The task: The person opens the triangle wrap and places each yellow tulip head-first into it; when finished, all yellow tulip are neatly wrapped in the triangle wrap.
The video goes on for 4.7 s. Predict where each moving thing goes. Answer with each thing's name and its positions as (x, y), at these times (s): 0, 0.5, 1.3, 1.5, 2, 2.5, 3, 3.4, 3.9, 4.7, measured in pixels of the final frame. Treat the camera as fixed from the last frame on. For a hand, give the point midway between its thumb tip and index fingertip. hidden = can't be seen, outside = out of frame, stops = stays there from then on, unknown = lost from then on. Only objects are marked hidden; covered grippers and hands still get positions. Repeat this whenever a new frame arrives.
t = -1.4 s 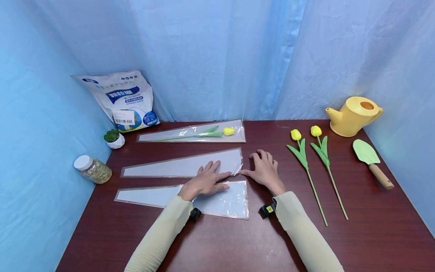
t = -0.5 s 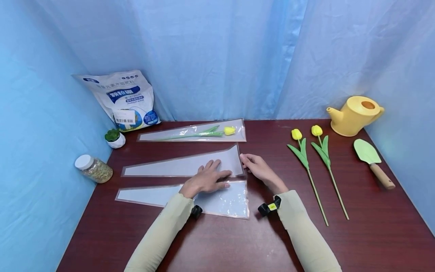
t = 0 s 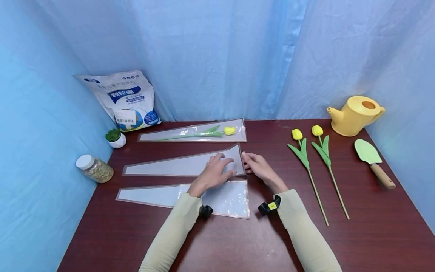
right hand: (245, 156) (246, 152) (245, 147) (245, 149) (238, 152) (236, 151) (241, 155) (245, 159) (245, 160) (271, 158)

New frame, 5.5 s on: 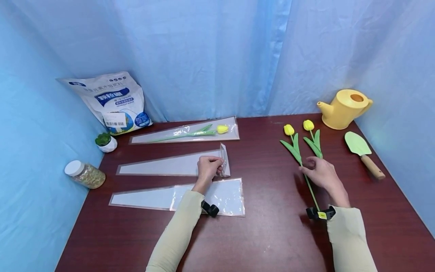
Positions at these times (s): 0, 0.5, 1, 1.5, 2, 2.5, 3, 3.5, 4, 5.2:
yellow tulip with green leaves: (301, 165) (301, 165) (302, 164) (299, 162) (293, 159) (294, 158) (299, 154) (299, 151) (297, 149) (279, 148)
right hand: (305, 163) (305, 172) (307, 174) (301, 172) (293, 169) (290, 165) (292, 158) (291, 153) (288, 150) (269, 148)

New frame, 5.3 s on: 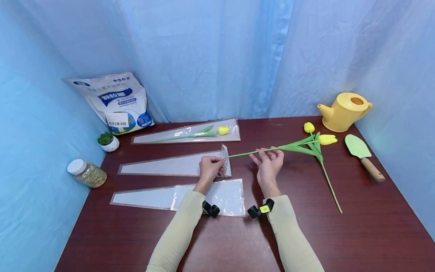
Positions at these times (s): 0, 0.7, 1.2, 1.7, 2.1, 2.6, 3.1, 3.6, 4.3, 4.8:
yellow tulip with green leaves: (278, 148) (281, 146) (279, 146) (277, 146) (276, 147) (271, 146) (267, 148) (265, 148) (255, 150) (252, 152)
left hand: (228, 161) (230, 160) (231, 156) (232, 155) (232, 154) (232, 154) stops

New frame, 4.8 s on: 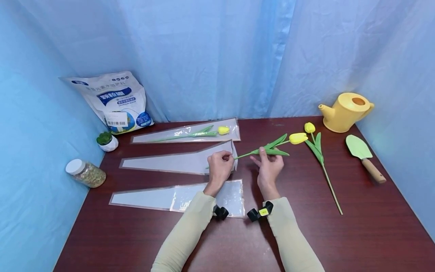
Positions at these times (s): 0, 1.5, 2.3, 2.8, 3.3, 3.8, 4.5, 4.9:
clear triangular flower sleeve: (182, 162) (186, 159) (184, 162) (184, 163) (184, 163) (185, 161) (189, 161) (192, 161)
yellow tulip with green leaves: (252, 153) (240, 153) (234, 155) (230, 155) (225, 156) (221, 157) (215, 158) (217, 157)
left hand: (235, 155) (237, 155) (237, 154) (237, 154) (238, 154) (239, 154) (245, 153) (229, 150)
right hand: (266, 145) (259, 147) (258, 147) (260, 148) (256, 150) stops

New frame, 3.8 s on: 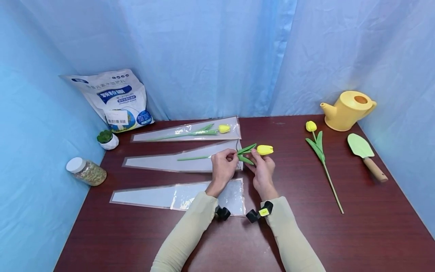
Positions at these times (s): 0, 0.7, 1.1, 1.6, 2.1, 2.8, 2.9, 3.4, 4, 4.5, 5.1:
clear triangular flower sleeve: (186, 160) (189, 160) (192, 159) (193, 158) (195, 159) (191, 157) (191, 157) (194, 158) (194, 157) (193, 157) (190, 158)
yellow tulip with green leaves: (222, 156) (216, 156) (217, 156) (220, 155) (222, 154) (220, 153) (218, 154) (213, 155) (203, 155) (196, 157) (191, 158)
left hand: (240, 153) (246, 151) (230, 148) (213, 155) (213, 155) (211, 153) (211, 153) (212, 153) (212, 152) (212, 152) (209, 153)
right hand: (256, 149) (251, 150) (254, 149) (257, 148) (259, 148) (269, 145) (268, 145) (266, 145) (260, 146) (254, 147) (249, 151)

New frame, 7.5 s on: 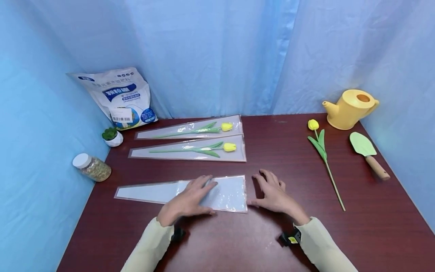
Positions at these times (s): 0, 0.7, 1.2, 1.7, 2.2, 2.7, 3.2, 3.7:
left hand: (220, 195) (230, 206) (232, 203) (234, 199) (237, 193) (243, 183) (241, 183) (237, 186)
right hand: (253, 186) (250, 190) (250, 183) (245, 179) (253, 167) (254, 165) (250, 167) (246, 172)

